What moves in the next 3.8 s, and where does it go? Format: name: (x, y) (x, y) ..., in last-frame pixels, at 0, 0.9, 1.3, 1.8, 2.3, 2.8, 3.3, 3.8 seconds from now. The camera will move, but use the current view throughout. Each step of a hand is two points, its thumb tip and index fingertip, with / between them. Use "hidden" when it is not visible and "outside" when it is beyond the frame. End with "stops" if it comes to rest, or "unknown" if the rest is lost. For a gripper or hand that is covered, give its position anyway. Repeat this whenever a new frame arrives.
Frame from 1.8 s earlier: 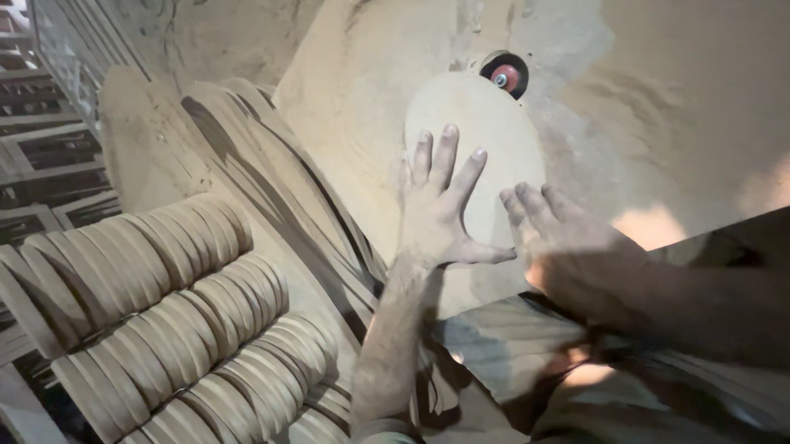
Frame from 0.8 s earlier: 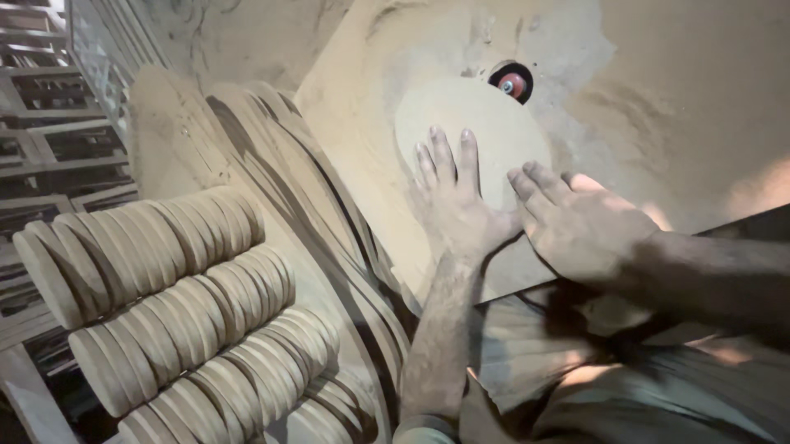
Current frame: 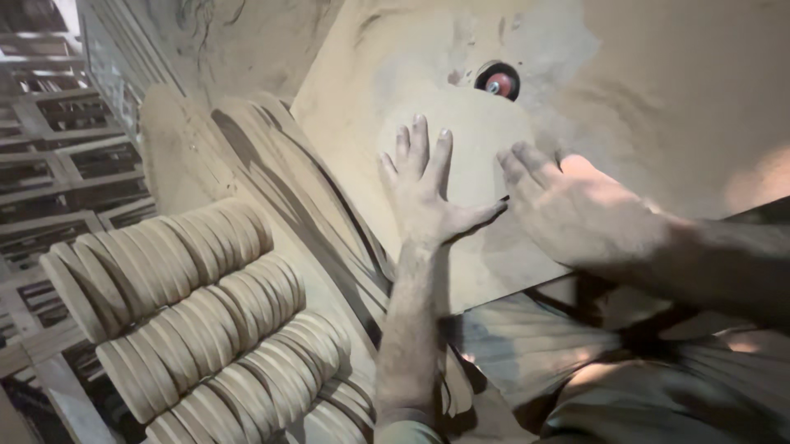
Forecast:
oval wooden disc: (463, 146) (449, 144) (470, 145) (475, 164) (458, 154) (445, 146) (450, 154) (453, 172)
left hand: (496, 200)/(444, 133) (486, 173)/(440, 135) (490, 180)/(457, 136) (477, 222)/(451, 140) (488, 213)/(429, 155) (478, 182)/(423, 155) (468, 177)/(430, 157) (507, 230)/(442, 181)
right hand: (545, 217)/(515, 175) (532, 220)/(487, 174) (531, 223)/(495, 182) (533, 223)/(490, 183) (529, 207)/(482, 167) (525, 209)/(476, 171) (525, 224)/(480, 172) (523, 197)/(489, 164)

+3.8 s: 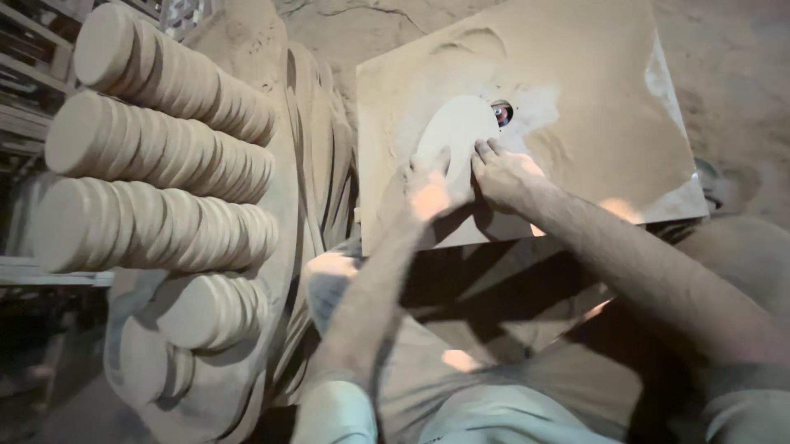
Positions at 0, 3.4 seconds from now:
left hand: (467, 200)/(444, 152) (460, 172)/(450, 127)
right hand: (488, 183)/(478, 155) (469, 186)/(466, 154)

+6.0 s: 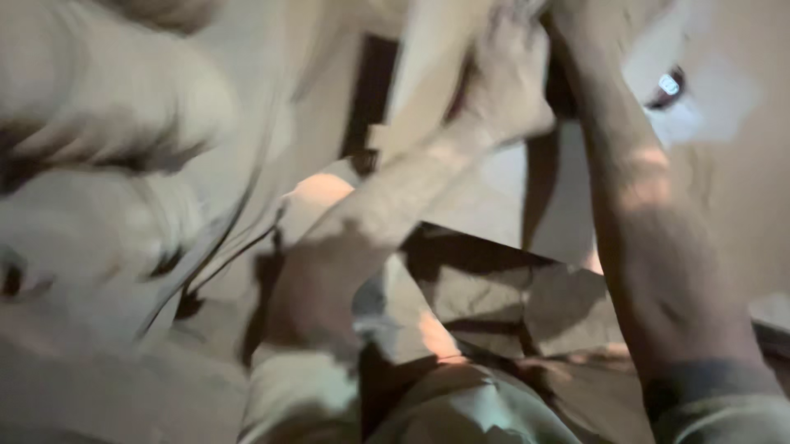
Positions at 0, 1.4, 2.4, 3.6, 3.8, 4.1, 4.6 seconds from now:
oval wooden disc: (512, 49) (553, 186) (557, 347) outside outside (106, 116) (56, 253)
left hand: (540, 107)/(542, 29) (484, 209)/(497, 179) (464, 294)/(451, 220) (11, 305)/outside outside (115, 114)/(90, 118) (90, 229)/outside
right hand: (592, 1)/outside (658, 231)/(615, 181) (628, 335)/(586, 303) (482, 282)/(471, 257) (483, 279)/(474, 261) (497, 285)/(494, 273) (516, 262)/(523, 249)

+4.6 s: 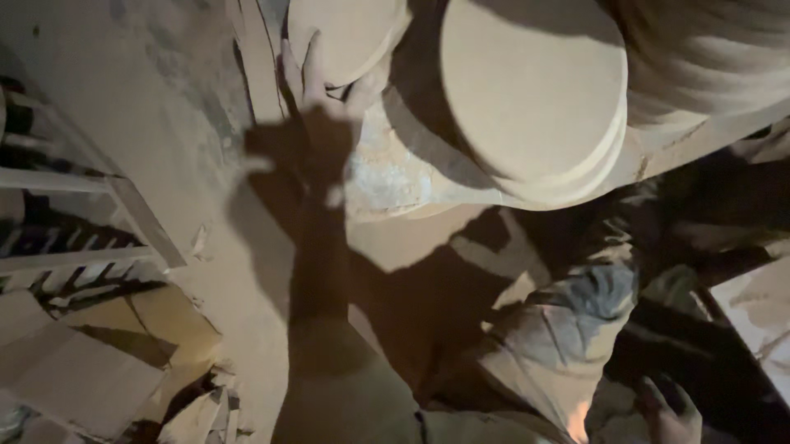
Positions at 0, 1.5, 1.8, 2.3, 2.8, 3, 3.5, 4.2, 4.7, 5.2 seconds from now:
oval wooden disc: (343, 27) outside outside outside outside outside outside outside outside outside
left hand: (379, 76)/(322, 23) (504, 381)/(524, 364) (587, 424)/outside outside/(666, 414) (604, 351)/(618, 318) (611, 354)/(630, 328) (608, 357)/(626, 334) (688, 381)/(691, 334) (743, 424)/(754, 352) (709, 434)/outside
right hand: (644, 373)/(653, 365) outside outside outside outside outside outside outside outside outside

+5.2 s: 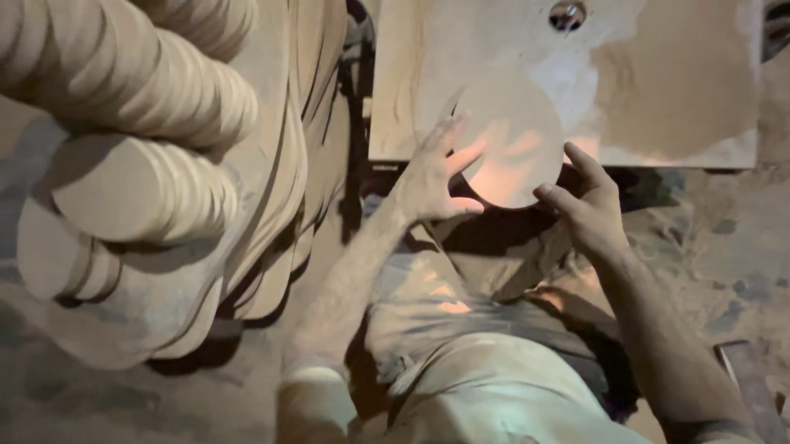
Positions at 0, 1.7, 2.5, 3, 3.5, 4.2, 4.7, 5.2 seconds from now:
oval wooden disc: (507, 138) (509, 62) (511, 42) (510, 37) (503, 22) (547, 14) (540, 2) (544, 24)
left hand: (477, 208)/(480, 141) (503, 92)/(502, 52) (501, 81)/(513, 23) (499, 63)/(515, 24) unknown
right hand: (543, 185)/(556, 142) (507, 89)/(524, 49) (504, 75)/(522, 39) (515, 43)/(523, 49) (506, 42)/(516, 51) (516, 15)/(517, 14) (510, 15)/(515, 18) (519, 17)/(522, 26)

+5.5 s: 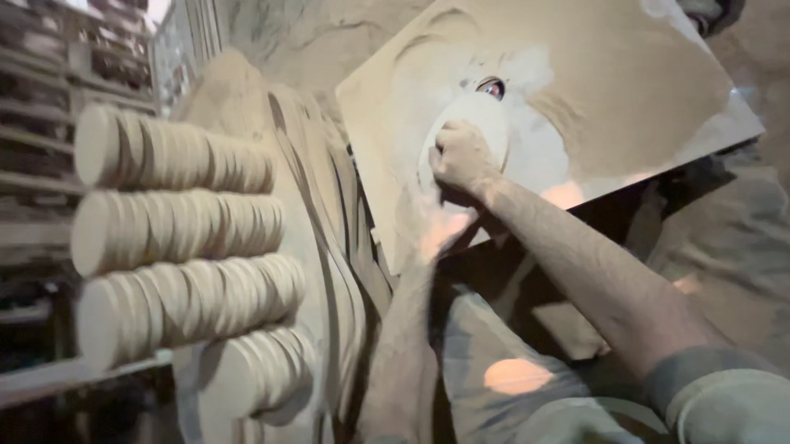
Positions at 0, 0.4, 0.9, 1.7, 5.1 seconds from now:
oval wooden disc: (464, 143) (469, 125) (461, 111) (472, 126) (450, 131)
left hand: (475, 209)/(434, 164) (490, 188)/(456, 134) (495, 145)/(469, 120) (514, 178)/(473, 147) (479, 168)/(432, 146)
right hand: (433, 146)/(439, 148) (431, 144)/(436, 140) (428, 135)/(424, 129) (445, 138)/(451, 138) (415, 121)/(430, 121)

